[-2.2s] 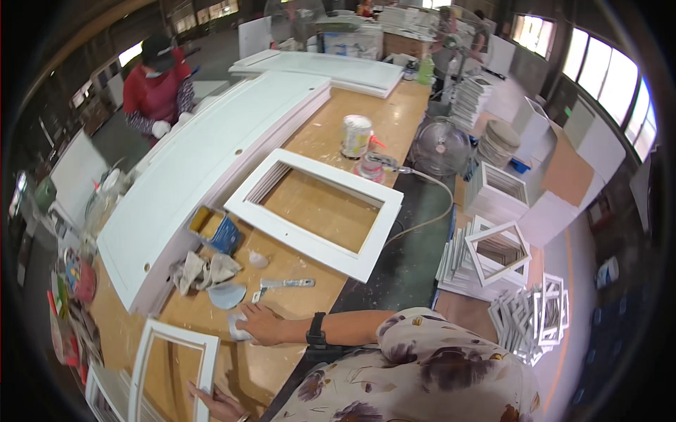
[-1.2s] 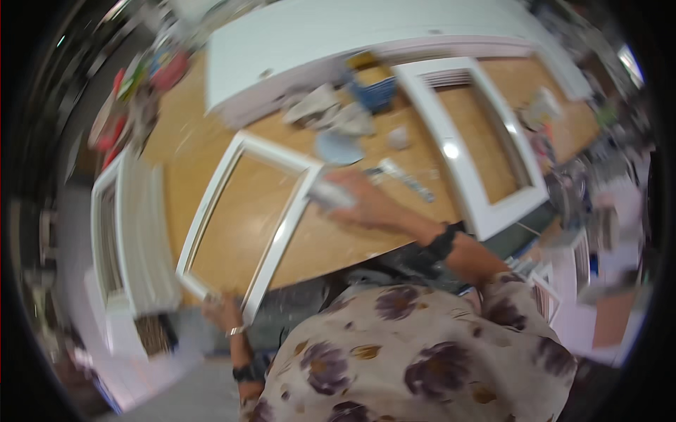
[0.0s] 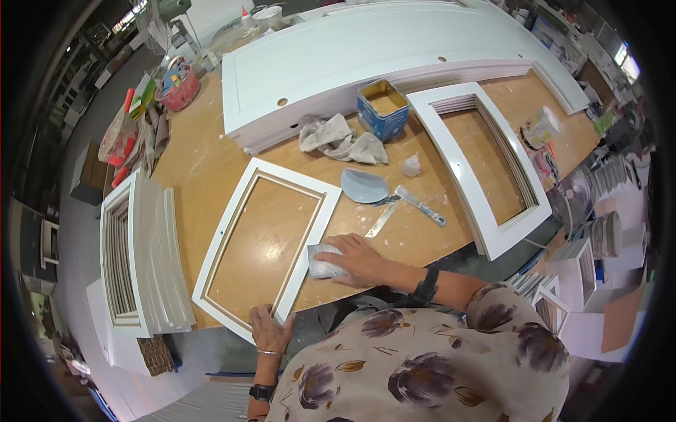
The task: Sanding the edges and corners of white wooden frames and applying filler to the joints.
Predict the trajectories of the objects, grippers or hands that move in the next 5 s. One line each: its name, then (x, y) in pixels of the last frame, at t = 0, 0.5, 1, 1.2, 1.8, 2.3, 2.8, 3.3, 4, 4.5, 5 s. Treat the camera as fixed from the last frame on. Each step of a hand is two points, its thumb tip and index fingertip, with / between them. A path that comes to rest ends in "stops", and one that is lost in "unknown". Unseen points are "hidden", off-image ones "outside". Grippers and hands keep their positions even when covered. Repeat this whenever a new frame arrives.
white wooden frame with tan inner groove: (268, 251) (278, 271) (283, 273) (280, 269) (109, 238) (123, 255) (121, 262) (122, 256) stops
plain white wooden frame: (484, 164) (484, 164) (484, 164) (484, 164) (484, 164) (484, 164) (484, 164) (484, 164) (489, 172) (490, 174) (478, 177)
gray sanding sponge: (325, 262) (308, 294) (328, 240) (365, 203) (347, 220) (347, 218) (349, 217) (334, 209) stops
left hand: (292, 317)/(271, 304) (308, 337)/(287, 333) (317, 340)/(299, 336) (313, 340)/(296, 336) (154, 276)/(138, 284) (148, 271)/(137, 280) (148, 278)/(132, 280) (304, 265)/(325, 254) (478, 237)/(478, 240) (475, 228)/(475, 222) (460, 224)/(453, 215)
right hand: (338, 278)/(321, 256) (324, 297)/(309, 283) (334, 263)/(326, 250) (367, 217)/(367, 191) (354, 237)/(348, 214) (356, 234)/(348, 212) (358, 228)/(351, 208) (369, 243)/(358, 224) (475, 265)/(491, 232) (487, 275)/(499, 250) (541, 249)/(537, 242)

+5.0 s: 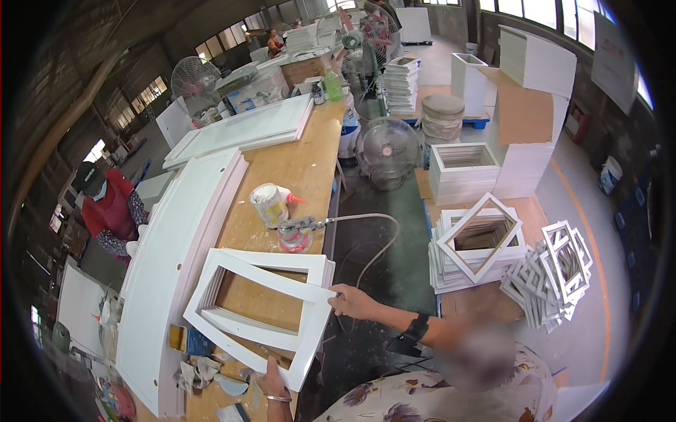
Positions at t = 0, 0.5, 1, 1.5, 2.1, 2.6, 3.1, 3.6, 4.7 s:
plain white wooden frame: (260, 314) (219, 344) outside outside outside outside outside outside outside
gray sanding sponge: (232, 414) (232, 414) (232, 414) (232, 414) (210, 403) (220, 410) (222, 402) outside (250, 403)
left hand: (272, 361)/(268, 358) (250, 416)/(248, 415) outside outside outside outside outside outside outside
right hand: (329, 304)/(330, 295) (322, 368)/(314, 358) outside outside (216, 406)/(202, 401) (230, 418)/(212, 414) (229, 404)/(206, 401) outside (242, 414)/(233, 398)

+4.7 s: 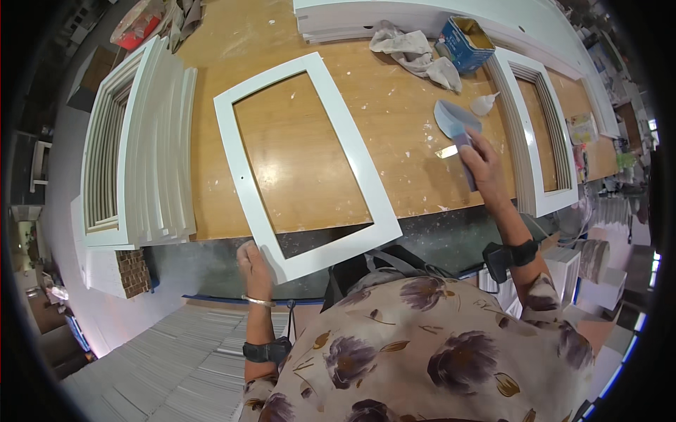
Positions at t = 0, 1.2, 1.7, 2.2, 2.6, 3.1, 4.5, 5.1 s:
plain white wooden frame: (304, 169) (316, 187) (317, 187) (320, 184) (324, 179) (324, 174) (310, 182) (311, 182)
gray sanding sponge: (467, 160) (390, 261) (365, 183) (433, 167) stops
putty knife with blue handle: (487, 151) (487, 151) (487, 151) (487, 151) (486, 145) (418, 198) (385, 181) (404, 203)
left hand: (252, 246)/(254, 244) (345, 286)/(347, 276) (347, 281)/(347, 270) (364, 268)/(352, 236) (390, 212)/(379, 177) (383, 215)/(380, 195) (354, 122)/(335, 96) (354, 119)/(337, 93)
right hand: (455, 155)/(462, 133) (391, 251)/(376, 237) (365, 201)/(357, 173) (455, 173)/(460, 148) (490, 160)/(494, 145) (419, 209)/(412, 190) (393, 193)/(384, 177) (414, 215)/(403, 194)

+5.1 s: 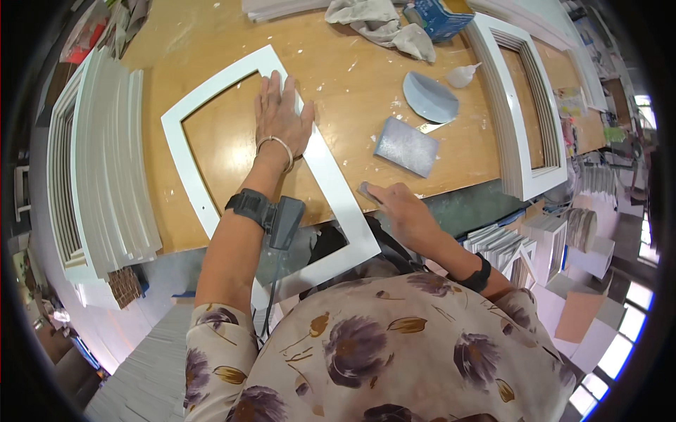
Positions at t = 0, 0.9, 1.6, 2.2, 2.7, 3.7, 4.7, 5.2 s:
plain white wooden frame: (267, 179) (265, 173) (274, 168) (273, 167) (263, 165) (245, 139) (275, 172) (268, 171)
putty knife with blue handle: (372, 195) (586, 130) (458, 155) (586, 120) (584, 113) (585, 112) (383, 188) (344, 173)
left hand: (308, 103)/(288, 75) (297, 175)/(270, 128) (311, 150)/(289, 127) (318, 182)/(276, 129) (293, 158)/(263, 138) (273, 155)/(272, 146) (310, 106)/(288, 76) (310, 101)/(283, 72)
right hand: (385, 206)/(369, 185) (593, 137)/(594, 127) (478, 167)/(464, 143) (591, 130)/(593, 120) (589, 111)/(585, 104) (589, 106)/(588, 101) (396, 201)/(384, 175) (354, 188)/(344, 163)

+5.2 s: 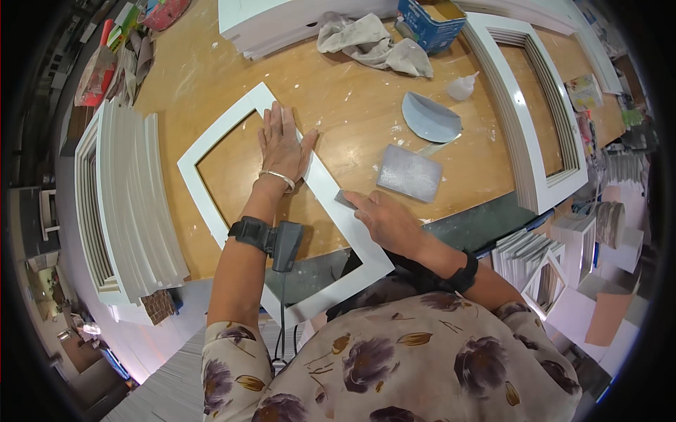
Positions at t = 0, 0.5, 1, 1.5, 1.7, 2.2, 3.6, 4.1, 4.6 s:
gray sanding sponge: (409, 174) (409, 174) (409, 174) (409, 174) (409, 174) (402, 171) (346, 218) (360, 245) (384, 264)
putty knife with blue handle: (352, 203) (351, 198) (377, 193) (370, 192) (381, 177) (436, 118) stops
right hand: (360, 219)/(348, 196) (358, 214)/(346, 191) (367, 200)/(371, 206) (351, 199)/(370, 208) (374, 188)/(372, 183) (401, 205)/(401, 165) (347, 237)/(331, 202) (360, 253)/(343, 222) (387, 279)/(372, 251)

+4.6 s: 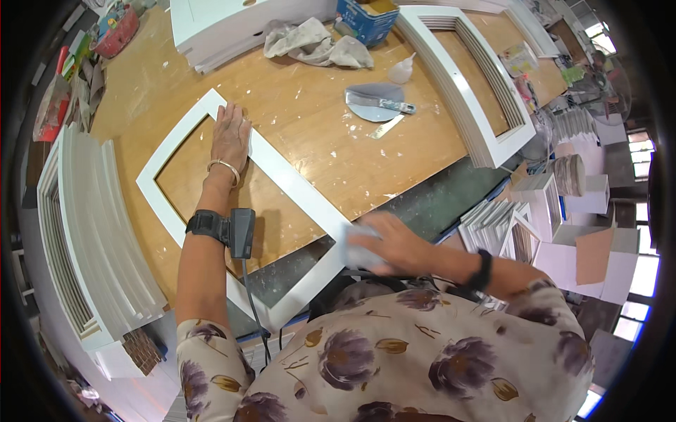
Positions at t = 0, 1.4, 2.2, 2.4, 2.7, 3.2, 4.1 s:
plain white wooden frame: (245, 211) (271, 190) hidden hidden hidden (397, 65) hidden
gray sanding sponge: (361, 246) (381, 150) stops
putty knife with blue handle: (383, 103) (403, 104) (557, 115) (566, 98) (560, 82) (546, 68) (529, 57)
left hand: (246, 124)/(235, 109) (353, 249)/(338, 206) (418, 158)/(407, 130) (430, 153)/(423, 133) (459, 148)/(449, 130) stops
right hand: (368, 260)/(348, 233) (423, 122)/(419, 114) (560, 118)/(561, 102) (568, 101)/(566, 93) (562, 85)/(562, 79) (545, 71)/(545, 62) (536, 64)/(530, 57)

